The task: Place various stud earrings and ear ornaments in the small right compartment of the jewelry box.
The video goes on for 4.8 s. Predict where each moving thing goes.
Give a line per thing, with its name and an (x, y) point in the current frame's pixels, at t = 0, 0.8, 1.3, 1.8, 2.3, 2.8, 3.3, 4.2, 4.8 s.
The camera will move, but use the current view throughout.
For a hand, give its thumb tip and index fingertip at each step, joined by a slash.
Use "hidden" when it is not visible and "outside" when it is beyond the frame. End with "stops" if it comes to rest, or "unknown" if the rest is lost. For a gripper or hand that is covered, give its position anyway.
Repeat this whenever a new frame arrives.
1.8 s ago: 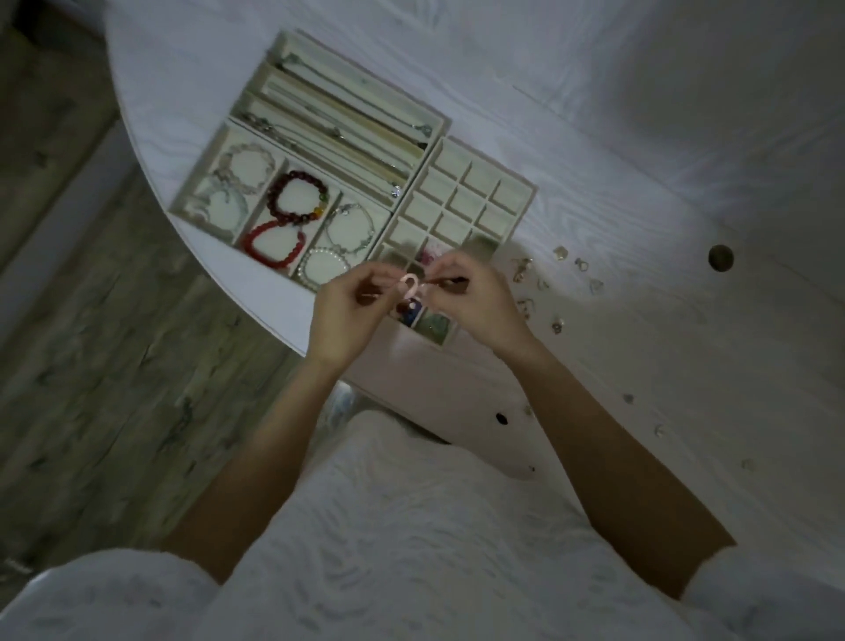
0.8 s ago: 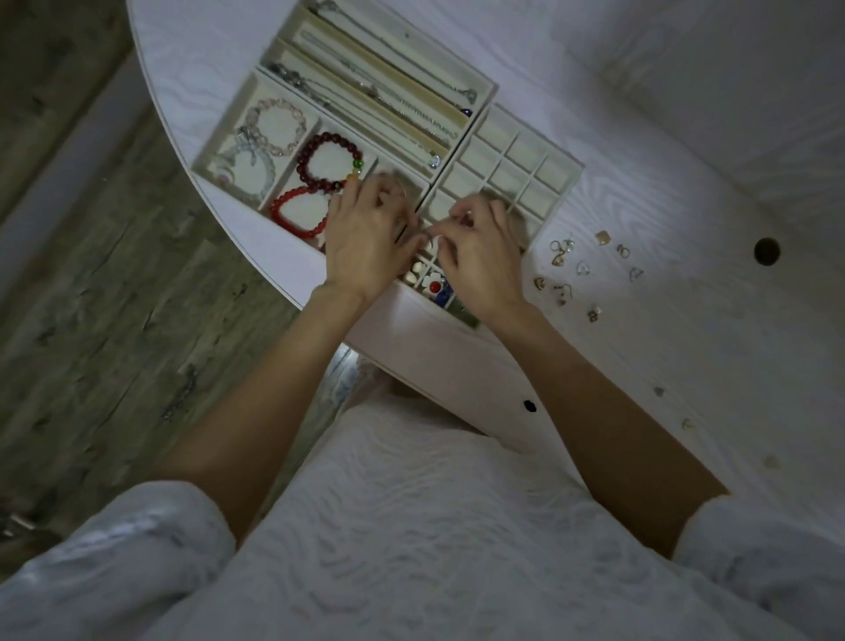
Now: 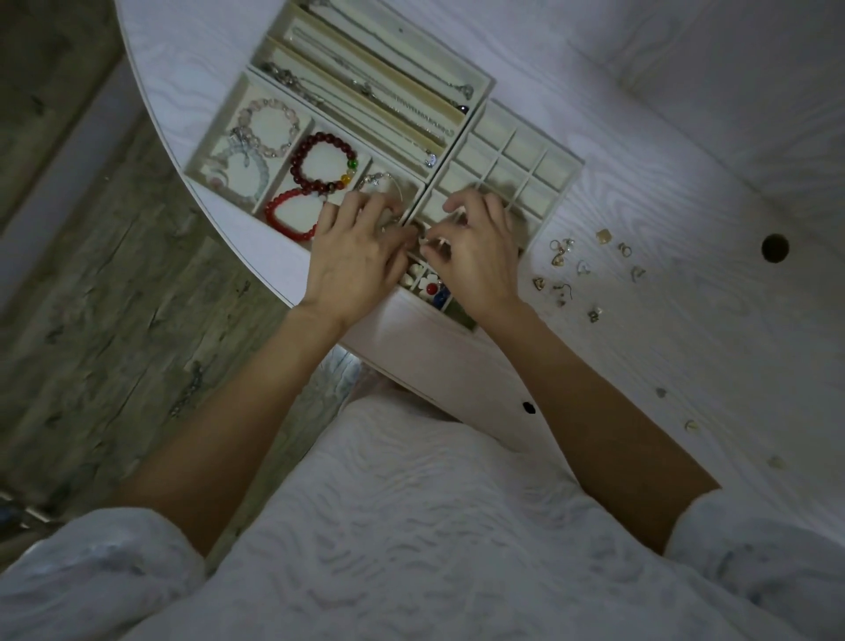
pink ring earring with cream stud: hidden hidden hidden hidden hidden hidden (660, 402) (414, 232) (417, 238)
left hand: (403, 242)/(405, 234) (405, 246)/(407, 227) (402, 247)/(407, 229) (402, 246)/(405, 228) (465, 258)/(471, 254) (646, 457)/(645, 420) (657, 400)/(659, 397) (414, 241)/(407, 231) (386, 213)/(414, 188)
right hand: (427, 247)/(434, 238) (430, 236)/(439, 233) (439, 239)/(442, 237) (432, 244)/(437, 238) (552, 290)/(544, 278) (668, 458)/(682, 438) (672, 411)/(685, 413) (431, 246)/(436, 236) (440, 259)/(430, 234)

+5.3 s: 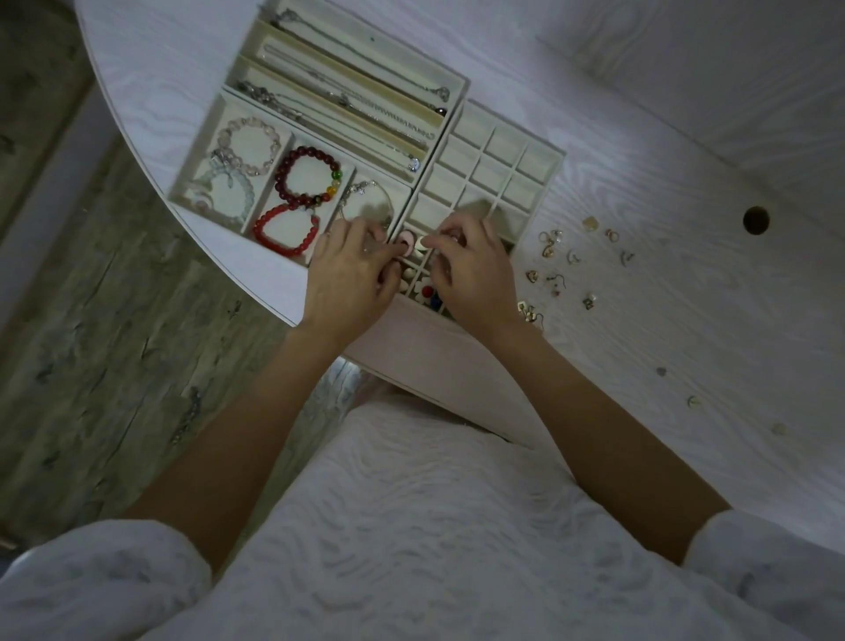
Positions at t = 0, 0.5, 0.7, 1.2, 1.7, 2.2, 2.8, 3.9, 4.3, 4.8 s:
round black and gold stud: (779, 428) (779, 428) (779, 428) (779, 428) (779, 428) (779, 428) (685, 399) hidden hidden (427, 212)
left hand: (391, 259)/(395, 246) (388, 255)/(393, 244) (388, 256)/(394, 244) (394, 260)/(407, 254) (464, 273)/(469, 265) (650, 443)/(655, 415) (654, 425)/(627, 407) (483, 250)/(486, 239) (402, 207)/(400, 183) (393, 224)/(396, 201)
right hand: (440, 253)/(433, 244) (423, 235)/(426, 238) (427, 235)/(429, 234) (423, 235)/(431, 233) (510, 276)/(500, 270) (774, 461)/(788, 437) (696, 408)/(692, 385) (631, 259)/(623, 264) (460, 192)/(452, 196) (468, 200)/(462, 197)

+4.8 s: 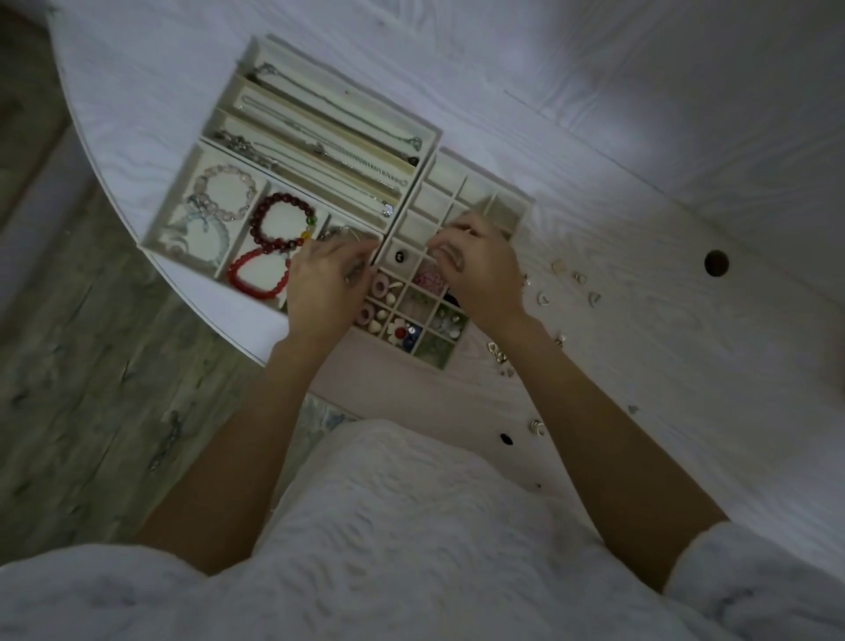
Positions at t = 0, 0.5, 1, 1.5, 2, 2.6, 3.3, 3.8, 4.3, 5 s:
black oval stud: (506, 439) (506, 439) (506, 439) (506, 439) (506, 439) (506, 439) (506, 439) (504, 436) (530, 383) (535, 380)
left hand: (366, 268)/(370, 245) (369, 267)/(372, 244) (369, 268)/(370, 243) (369, 268)/(370, 243) (370, 267)/(371, 243) (430, 318)/(422, 290) (451, 342)/(466, 320) (452, 342)/(467, 322) (455, 343)/(468, 323) (531, 379)/(529, 375)
right hand: (438, 247)/(433, 244) (402, 257)/(412, 259) (407, 247)/(411, 257) (400, 248)/(412, 254) (408, 244)/(415, 255) (473, 299)/(472, 294) (577, 438)/(579, 432) (502, 441)/(514, 432) (587, 407)/(597, 389) (545, 393)/(551, 376)

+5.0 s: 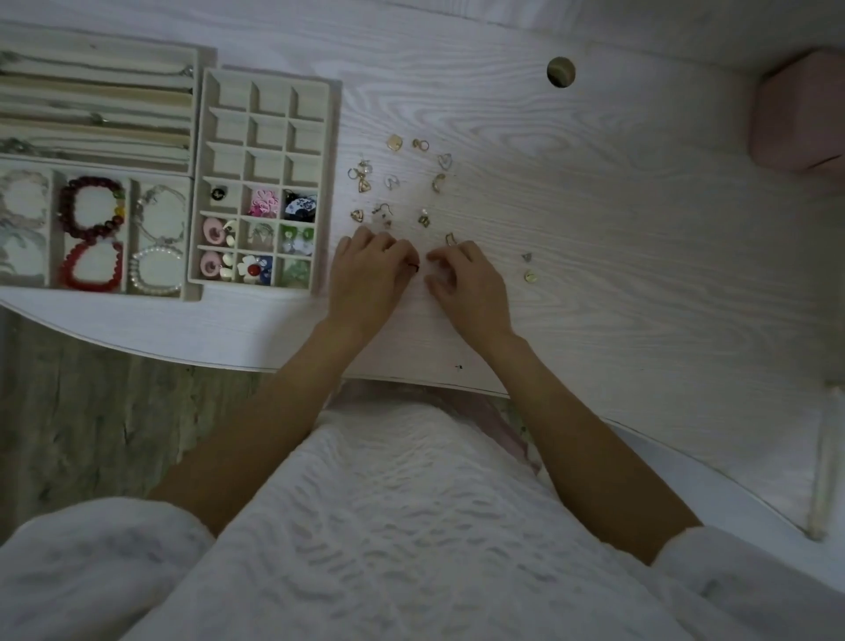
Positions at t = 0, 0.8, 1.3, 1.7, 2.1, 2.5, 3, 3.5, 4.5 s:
round black and gold stud: (529, 276) (550, 271) hidden hidden hidden (217, 192) (223, 188) (229, 185) (227, 195)
left hand: (409, 266)/(405, 263) (398, 272)/(403, 264) (396, 273)/(402, 261) (217, 258)/(205, 236) (190, 242)/(183, 227) (190, 247)/(183, 225) (186, 245)/(182, 223) (184, 212)/(180, 199) (196, 189)/(202, 189)
right hand: (431, 275)/(433, 256) (540, 281)/(549, 263) (496, 268)/(495, 270) (313, 215)/(312, 210) (219, 210)/(243, 213) (238, 182)/(231, 177) (231, 193)/(226, 194) (234, 178)/(219, 182) (232, 187)/(240, 190)

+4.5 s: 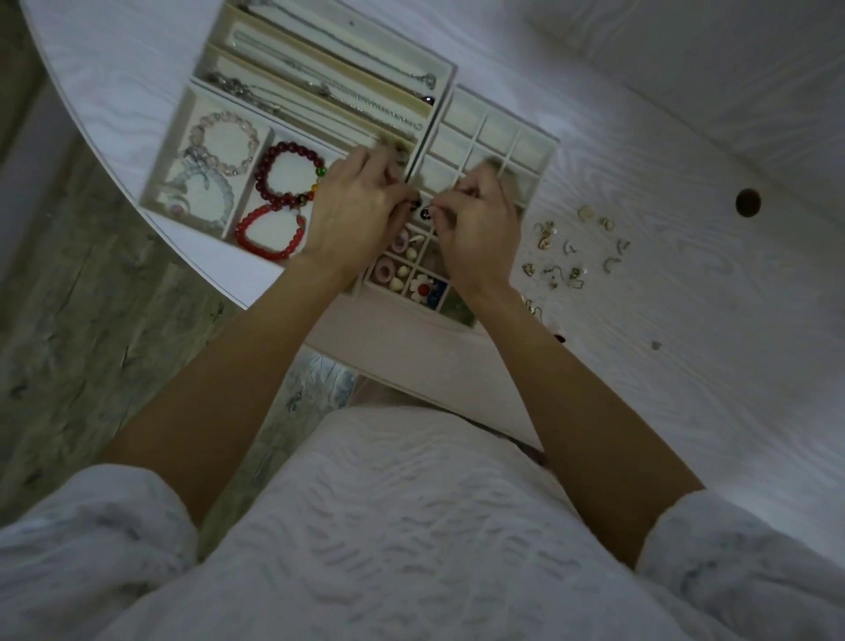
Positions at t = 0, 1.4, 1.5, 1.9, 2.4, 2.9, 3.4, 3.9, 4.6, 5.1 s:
round black and gold stud: (426, 211) (409, 210) (409, 210) (410, 211) (412, 208) (429, 213) stops
black oval stud: (558, 338) (558, 338) (558, 338) (558, 338) (558, 338) (558, 338) (558, 338) (558, 338) (558, 338) (591, 288)
left hand: (406, 198)/(403, 196) (393, 214)/(390, 186) (393, 214)/(390, 186) (394, 212)/(391, 187) (392, 215)/(392, 188) (396, 211)/(393, 187) (396, 209)/(395, 187) (393, 211)/(394, 187) (486, 303)/(478, 278) (468, 258)/(460, 240)
right hand: (435, 206)/(439, 210) (426, 205)/(431, 201) (424, 205)/(429, 203) (418, 210)/(422, 203) (430, 209)/(429, 206) (456, 205)/(450, 198) (437, 197)/(439, 201) (435, 197)/(438, 207) (554, 340)/(568, 315) (590, 292)/(580, 283)

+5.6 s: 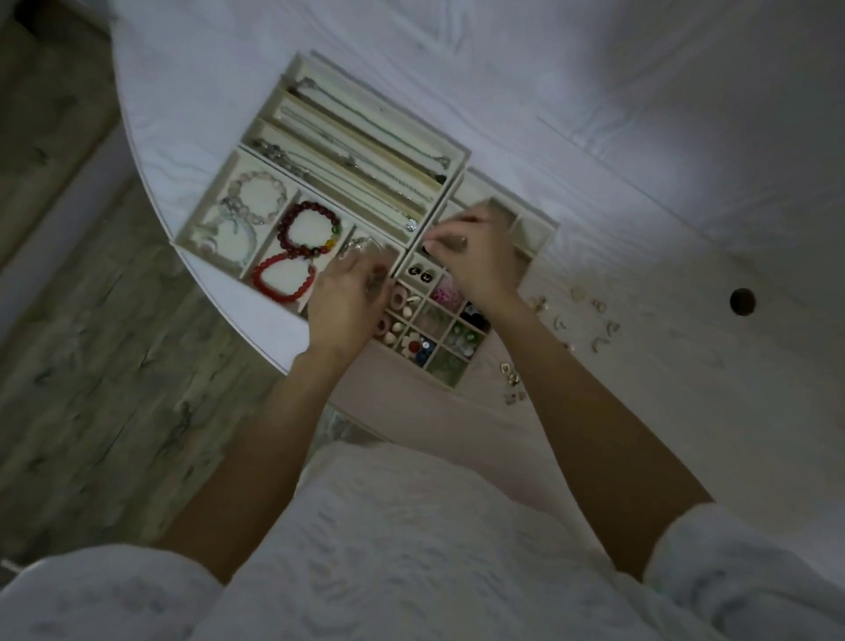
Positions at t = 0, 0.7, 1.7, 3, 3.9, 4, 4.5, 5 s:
small curved silver earring: (560, 322) (560, 322) (560, 322) (560, 324) (500, 291) (493, 287) (458, 268) (460, 265)
left hand: (389, 281)/(387, 264) (387, 283)/(387, 269) (390, 262)/(399, 251) (495, 316)/(500, 289) (396, 278)/(392, 252) (392, 278)/(389, 254) stops
right hand: (429, 241)/(427, 232) (428, 236)/(433, 233) (430, 233)/(433, 239) (558, 328)/(558, 315) (477, 262)/(464, 260) (474, 264)/(459, 266) (460, 267)/(467, 264) (462, 265)/(476, 267)

